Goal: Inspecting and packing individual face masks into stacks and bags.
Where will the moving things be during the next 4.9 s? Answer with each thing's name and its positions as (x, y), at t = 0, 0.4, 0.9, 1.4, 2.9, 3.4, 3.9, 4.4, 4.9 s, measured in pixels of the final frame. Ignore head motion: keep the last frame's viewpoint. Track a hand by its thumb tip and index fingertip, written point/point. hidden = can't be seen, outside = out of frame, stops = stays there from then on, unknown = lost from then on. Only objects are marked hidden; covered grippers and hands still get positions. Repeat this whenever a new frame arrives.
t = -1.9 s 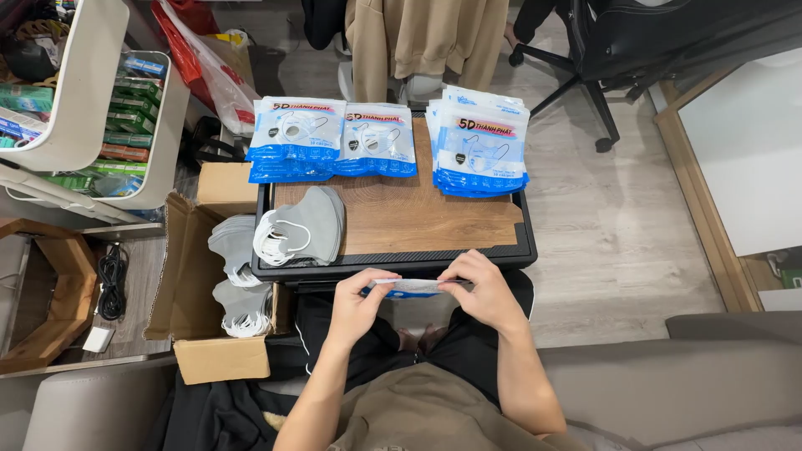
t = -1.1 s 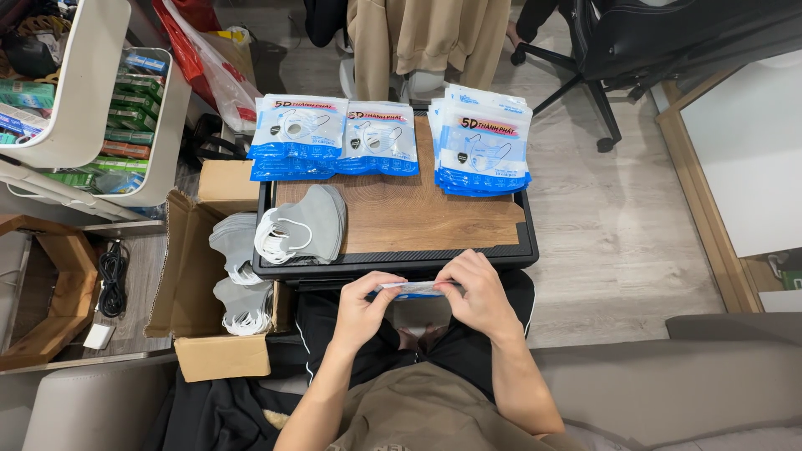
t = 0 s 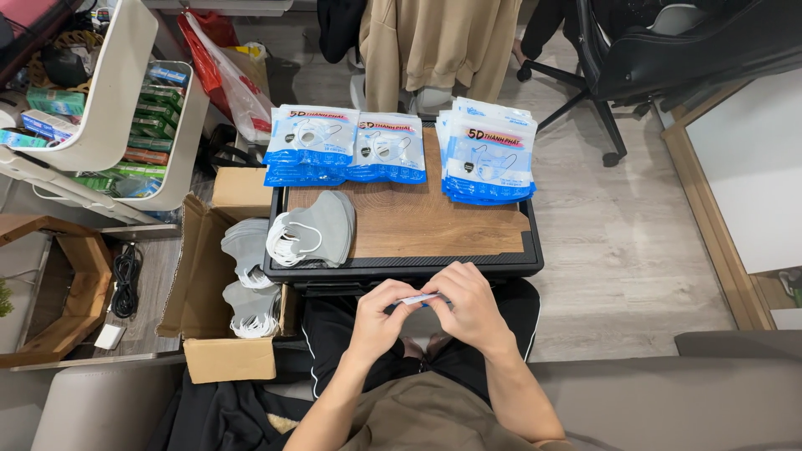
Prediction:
blue and white mask packet: (419, 298) (421, 304) (414, 307) (417, 300) (385, 135) (379, 134) (383, 138) (382, 135) (379, 133)
left hand: (419, 299)/(423, 296) (416, 297)/(416, 300) (420, 301)/(416, 304) (418, 316)/(394, 270) (382, 183)/(376, 137) (368, 172)/(366, 143) (366, 183)/(363, 150) (387, 191)/(398, 142) (383, 178)/(396, 134)
right hand: (423, 294)/(425, 294) (420, 300)/(424, 301) (418, 296)/(425, 306) (440, 284)/(441, 296) (447, 232)/(452, 221) stops

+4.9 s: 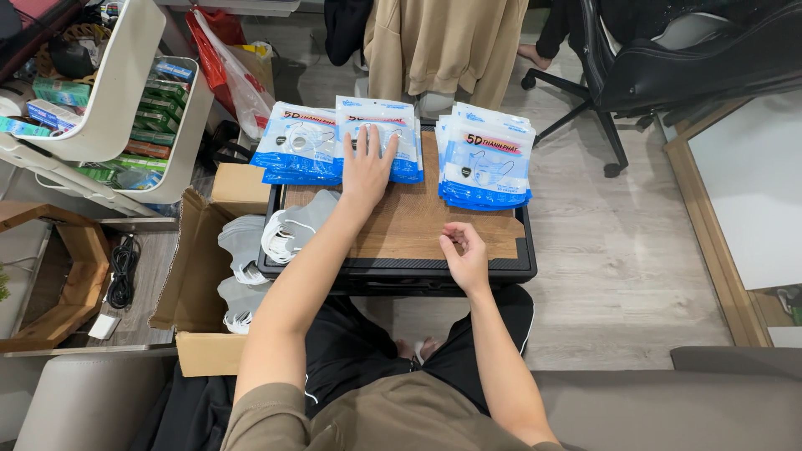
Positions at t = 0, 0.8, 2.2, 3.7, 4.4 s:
grey face mask: (308, 218) (308, 218) (311, 221) (422, 224) (412, 218)
left hand: (381, 181)/(394, 138) (325, 210)/(321, 195) (314, 206)/(308, 204) (348, 232)/(362, 215) (336, 207)/(318, 190)
right hand: (442, 237)/(446, 226) (434, 239)/(439, 227) (410, 238)/(409, 225) (412, 227)/(414, 235) (412, 226)/(412, 236)

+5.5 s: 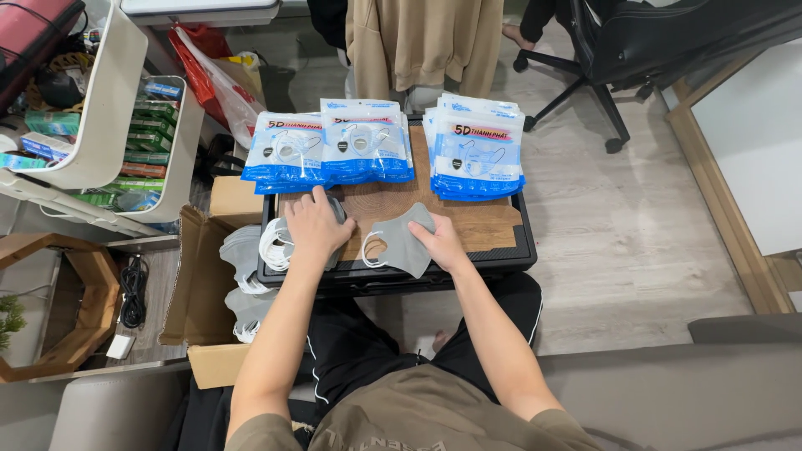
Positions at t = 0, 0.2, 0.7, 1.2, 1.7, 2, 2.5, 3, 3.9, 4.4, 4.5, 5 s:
grey face mask: (326, 228) (326, 228) (326, 228) (326, 228) (326, 228) (326, 228) (319, 228) (368, 240) (406, 239) stops
left hand: (352, 224)/(322, 199) (347, 223)/(323, 201) (348, 219)/(325, 197) (344, 217)/(324, 196) (333, 211)/(310, 192) (331, 220)/(309, 200) (322, 217)/(309, 205) (364, 222)/(360, 215) (400, 218)/(399, 212) (398, 220)/(393, 223) stops

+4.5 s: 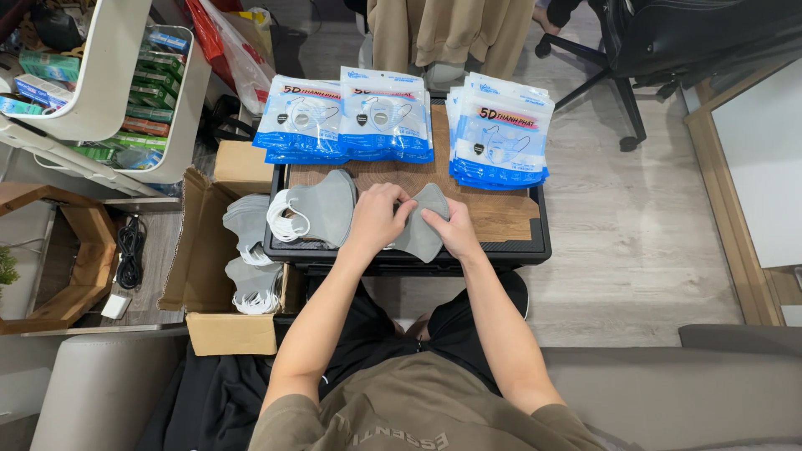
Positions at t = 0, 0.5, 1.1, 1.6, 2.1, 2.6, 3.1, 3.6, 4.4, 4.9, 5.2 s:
grey face mask: (322, 208) (322, 208) (322, 208) (322, 208) (333, 206) (385, 220) (424, 223) (427, 222) (415, 219) stops
left hand: (413, 202)/(406, 206) (414, 203)/(406, 207) (339, 178)/(327, 171) (333, 188)/(316, 178) (325, 181)/(322, 176) (383, 196)/(385, 186) (422, 201)/(419, 195) (427, 197)/(421, 192) (330, 185)/(323, 178) (333, 186)/(323, 180) (326, 185)/(322, 179)
right hand: (420, 209)/(419, 208) (423, 209)/(422, 212) (421, 208)/(421, 209) (418, 209)/(419, 209) (417, 210)/(420, 210) (420, 208)/(422, 208) (443, 198)/(428, 195) (430, 206)/(425, 202) stops

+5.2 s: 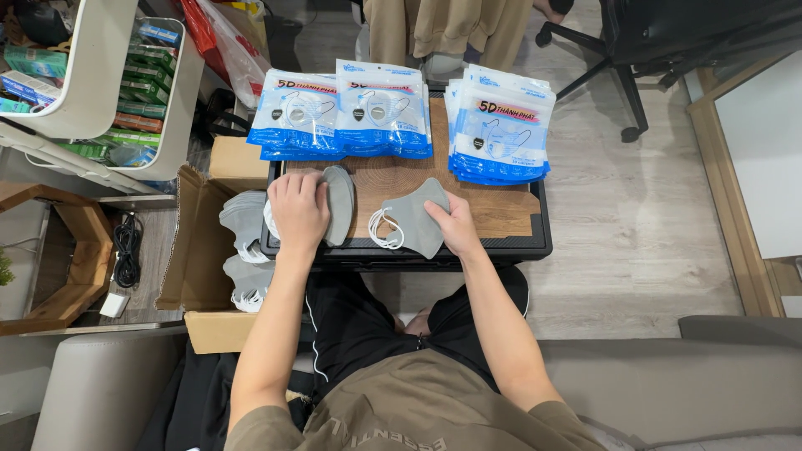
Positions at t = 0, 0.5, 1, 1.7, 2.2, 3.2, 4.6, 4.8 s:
grey face mask: (333, 205) (398, 219) (428, 224) (422, 218) (420, 217) (420, 213) hidden hidden
grey face mask: hidden (322, 205) (322, 205) (322, 205) (322, 205) (334, 200) (435, 221) (437, 220)
left hand: (323, 183)/(319, 177) (394, 194)/(389, 188) (427, 197)/(420, 195) (392, 181)/(387, 184) (327, 176)/(319, 175) (325, 176)/(320, 176) (429, 187)/(424, 190) (431, 187)/(424, 189)

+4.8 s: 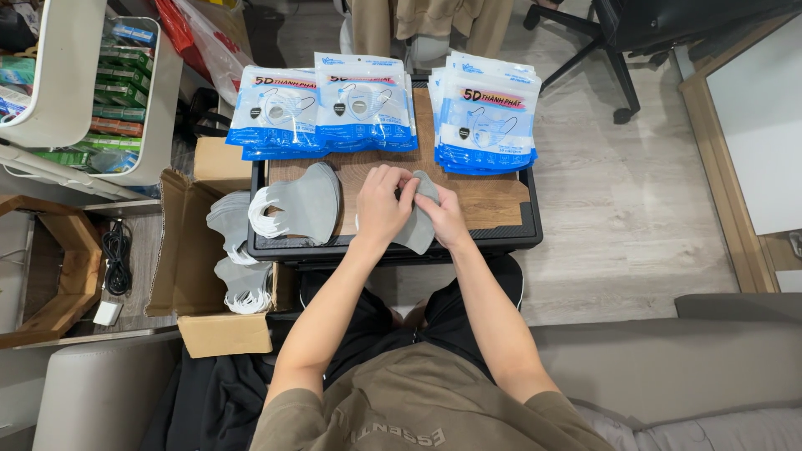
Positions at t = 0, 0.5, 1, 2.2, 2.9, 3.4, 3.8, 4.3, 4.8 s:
grey face mask: (416, 217) (414, 217) (413, 226) (399, 212) (403, 214) (418, 217) hidden hidden hidden
grey face mask: (307, 203) (307, 203) (307, 203) (307, 203) (318, 207) (380, 218) (412, 218) stops
left hand: (416, 181)/(410, 183) (413, 180)/(411, 176) (415, 196)/(436, 173) (324, 175)/(306, 168) (307, 179)/(307, 176) (384, 185)/(380, 183) (415, 185)/(408, 183) (415, 183)/(406, 181) (405, 184)/(406, 175)

